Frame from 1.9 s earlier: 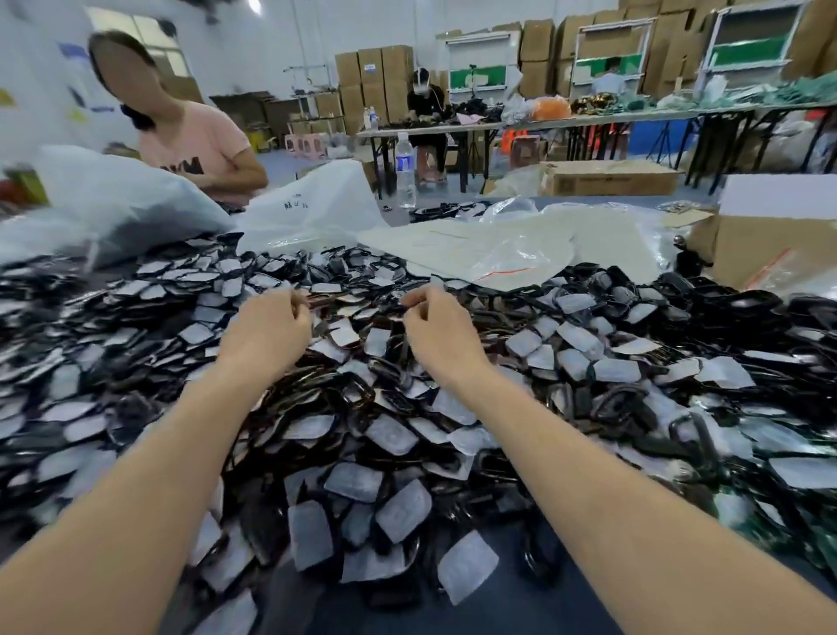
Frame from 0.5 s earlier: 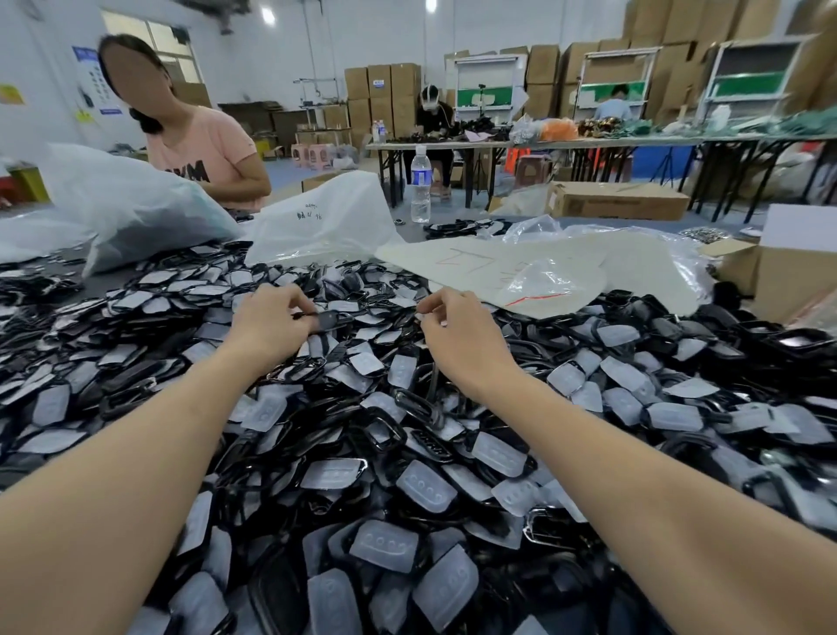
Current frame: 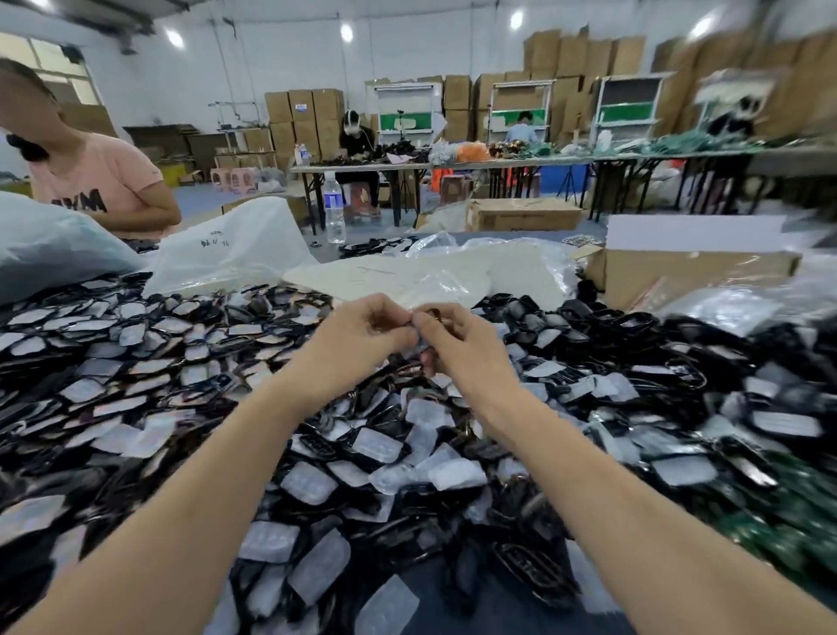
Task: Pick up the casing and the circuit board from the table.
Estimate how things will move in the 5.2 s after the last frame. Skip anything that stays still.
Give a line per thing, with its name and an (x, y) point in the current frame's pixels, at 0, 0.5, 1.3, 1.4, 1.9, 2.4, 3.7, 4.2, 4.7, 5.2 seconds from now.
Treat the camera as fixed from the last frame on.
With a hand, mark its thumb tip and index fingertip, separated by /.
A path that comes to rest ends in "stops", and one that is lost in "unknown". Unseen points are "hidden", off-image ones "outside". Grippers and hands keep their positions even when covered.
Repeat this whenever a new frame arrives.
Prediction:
black casing half with translucent button pad: (416, 333) (590, 418) (645, 600) stops
green circuit board: hidden hidden hidden hidden hidden hidden hidden (643, 446) (584, 378) (552, 375)
black casing half with metal rim: hidden hidden hidden hidden hidden hidden hidden hidden (637, 347) (579, 393)
left hand: (416, 333)/(413, 330) (597, 422)/(606, 404) (557, 398)/(548, 398) (542, 382)/(536, 381) (647, 429)/(630, 417) (780, 541)/(758, 482) (637, 417)/(643, 406) (669, 449)/(652, 426) (605, 384)/(602, 385) (558, 379)/(568, 378)
right hand: (419, 315)/(414, 315) (614, 395)/(601, 396) (664, 380)/(642, 367) (654, 374)/(634, 361) (665, 363)/(645, 360) (729, 372)/(707, 364) (608, 362)/(609, 355) (613, 369)/(615, 361) (610, 350)/(623, 343) (594, 402)/(587, 384)

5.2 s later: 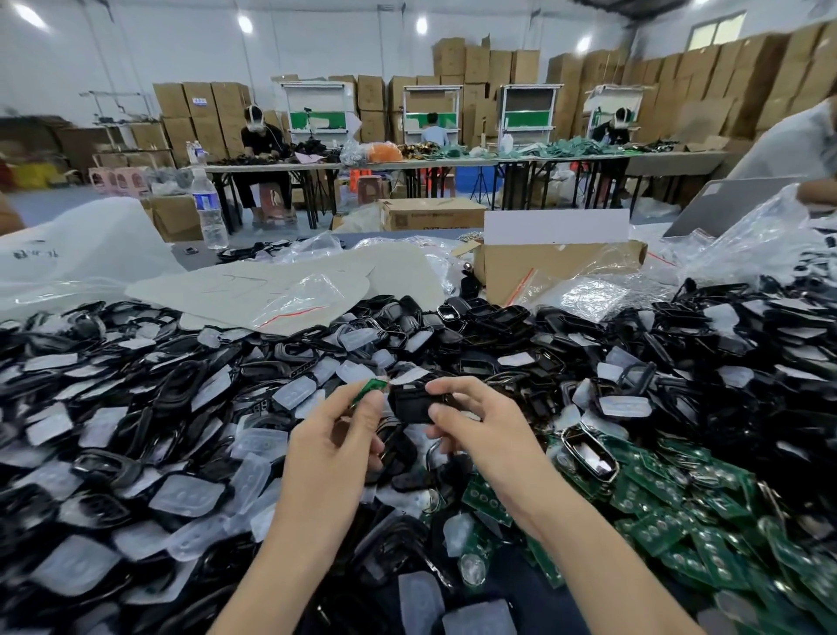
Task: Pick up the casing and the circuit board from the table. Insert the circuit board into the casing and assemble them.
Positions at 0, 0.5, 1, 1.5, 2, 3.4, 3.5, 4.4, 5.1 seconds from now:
black casing half with translucent button pad: (477, 621) (477, 621) (477, 621) (477, 621) (477, 621) (494, 616) (477, 528) (421, 402) (415, 412)
green circuit board: (370, 390) (384, 406) (397, 409) (397, 409) (398, 409) (497, 395) (493, 406) (446, 444) (452, 454)
black casing half with metal rim: (417, 403) (417, 411) (411, 400) (405, 404) (401, 404) (497, 397) (493, 409) (445, 450) (450, 458)
left hand: (375, 395)/(390, 391) (380, 413)/(392, 382) (386, 412)/(385, 396) (386, 409)/(381, 391) (388, 405)/(390, 395) outside/(485, 608) (503, 546)/(467, 533) (408, 400)/(417, 389) (414, 424)/(414, 401)
right hand: (434, 411)/(424, 393) (423, 415)/(414, 392) (417, 416)/(414, 394) (410, 419)/(408, 398) (415, 418)/(412, 395) (504, 377)/(498, 366) (494, 383)/(491, 365) (434, 394)/(433, 406) (428, 409)/(427, 419)

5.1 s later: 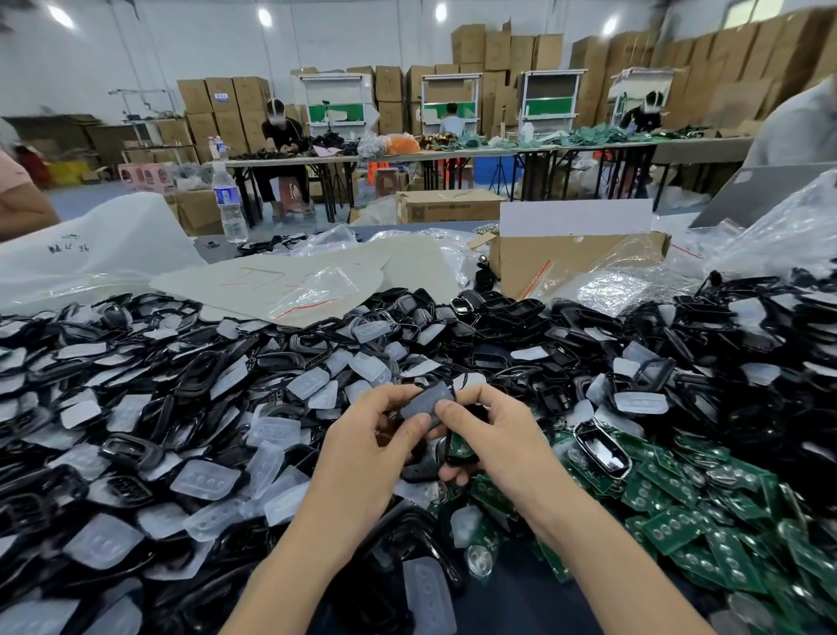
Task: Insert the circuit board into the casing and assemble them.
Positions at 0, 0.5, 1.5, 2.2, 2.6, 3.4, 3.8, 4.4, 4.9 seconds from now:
black casing half with translucent button pad: (425, 403) (427, 397) (414, 411) (413, 408) (413, 408) (406, 400) (362, 387) (400, 406) (400, 402)
green circuit board: (460, 445) (458, 440) (450, 450) (452, 449) (453, 447) (446, 443) (456, 414) (453, 404) (446, 413)
black casing half with metal rim: (459, 449) (456, 444) (450, 453) (452, 452) (453, 451) (446, 447) (456, 416) (453, 405) (446, 414)
left hand: (423, 415)/(423, 392) (416, 400)/(418, 383) (413, 397)/(430, 399) (408, 393)/(427, 394) (401, 391)/(427, 391) (416, 396)/(420, 386) (370, 380)/(370, 379) (408, 407)/(405, 367) (404, 407)/(394, 361)
right hand: (438, 400)/(437, 410) (435, 398)/(435, 406) (425, 399)/(420, 403) (427, 401)/(424, 403) (429, 401)/(424, 405) (430, 394)/(418, 394) (463, 377)/(444, 372) (438, 399)/(428, 376) (434, 404)/(421, 388)

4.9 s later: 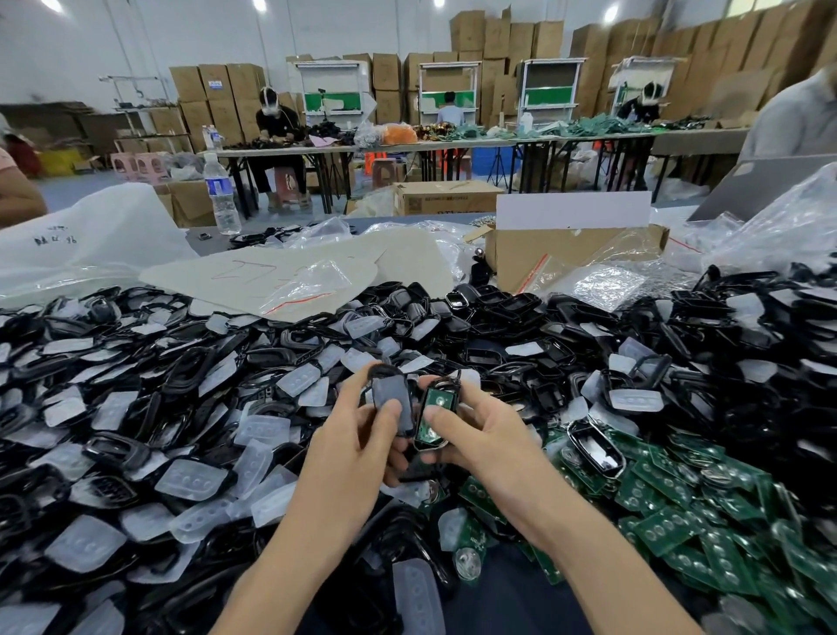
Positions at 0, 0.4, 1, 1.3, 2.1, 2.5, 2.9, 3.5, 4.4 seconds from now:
black casing half with translucent button pad: (391, 401) (406, 407) (403, 409) (404, 406) (422, 407) (424, 404) (429, 401) (433, 396) (436, 389)
black casing half with metal rim: (437, 414) (442, 415) (433, 415) (428, 416) (432, 407) (432, 406) (434, 405) (439, 399) (442, 394)
left hand: (395, 406)/(385, 359) (406, 415)/(405, 355) (406, 422)/(406, 360) (404, 423)/(406, 359) (441, 428)/(433, 389) (425, 417)/(418, 402) (424, 415)/(416, 406) (424, 418)/(422, 401) (432, 401)/(438, 392)
right hand: (424, 404)/(412, 387) (428, 414)/(408, 399) (417, 420)/(401, 414) (421, 408)/(401, 406) (442, 378)/(411, 387) (441, 381)/(407, 391) (437, 381)/(411, 390) (427, 390)/(415, 387) (439, 380)/(426, 384)

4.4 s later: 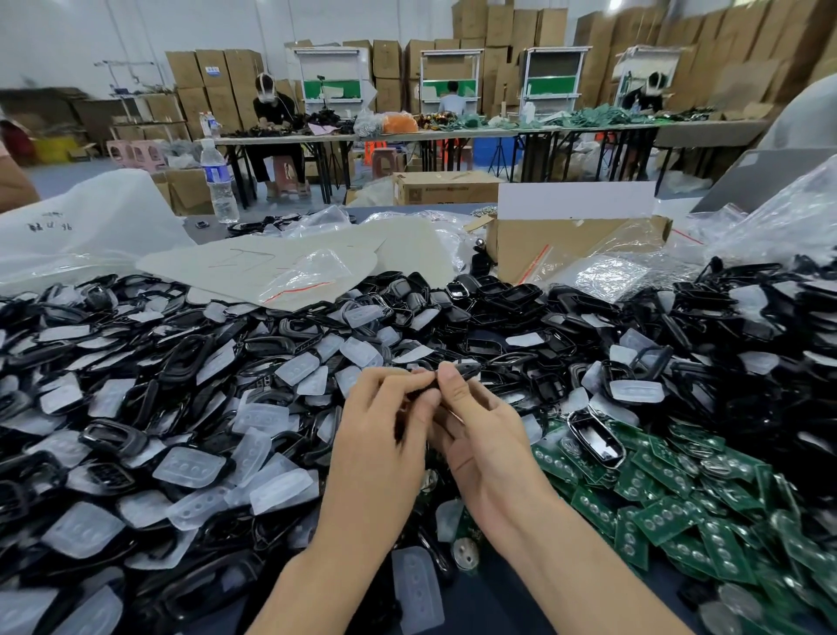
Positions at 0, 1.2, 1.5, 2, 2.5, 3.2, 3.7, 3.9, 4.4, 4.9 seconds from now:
black casing half with translucent button pad: (437, 378) (437, 380) (432, 385) (437, 380) (427, 387) (417, 386) (422, 377) (419, 382) (414, 383) (408, 386)
black casing half with metal rim: (442, 384) (438, 388) (433, 392) (438, 386) (429, 392) (419, 390) (425, 382) (423, 387) (418, 387) (412, 390)
left hand: (433, 390)/(438, 381) (408, 379)/(420, 390) (409, 387)/(410, 383) (422, 391)/(422, 369) (396, 395)/(405, 389) (392, 395)/(406, 384) (408, 388)/(415, 360) (417, 393)/(417, 363) (385, 398)/(407, 373) (405, 392)/(416, 378)
right hand: (439, 370)/(426, 374) (436, 378)/(421, 353) (437, 382)/(431, 364) (441, 377)/(436, 359) (429, 391)/(423, 376) (410, 396)/(414, 376) (461, 361)/(414, 353) (452, 365)/(412, 352) (442, 374)/(404, 358) (430, 379)/(397, 360)

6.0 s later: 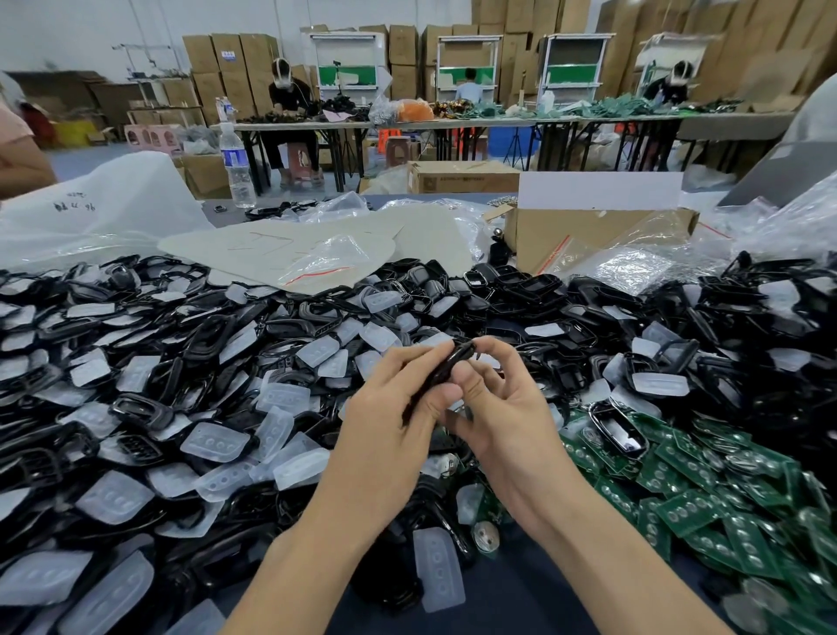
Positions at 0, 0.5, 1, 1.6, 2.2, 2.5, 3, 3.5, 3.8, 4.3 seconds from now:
black casing half with translucent button pad: (442, 371) (449, 368) (446, 368) (457, 356) (459, 359) (459, 363) (458, 366) (461, 360) (462, 364) (471, 379)
black casing half with metal rim: (447, 373) (454, 371) (450, 372) (464, 356) (464, 359) (465, 363) (463, 366) (468, 360) (470, 365) (478, 378)
left hand: (449, 375)/(457, 340) (436, 368)/(450, 345) (407, 375)/(435, 347) (440, 363)/(452, 342) (441, 374)/(457, 344) (442, 376)/(458, 343) (435, 381)/(460, 351) (447, 373)/(460, 347) (441, 374)/(463, 352) (453, 398)/(468, 360)
right hand: (458, 365)/(459, 347) (480, 350)/(413, 356) (468, 356)/(411, 359) (455, 360)/(450, 319) (462, 365)/(462, 314) (461, 371)/(449, 323) (459, 370)/(457, 325) (459, 383)/(437, 332) (452, 389)/(441, 330) (461, 407)/(436, 362)

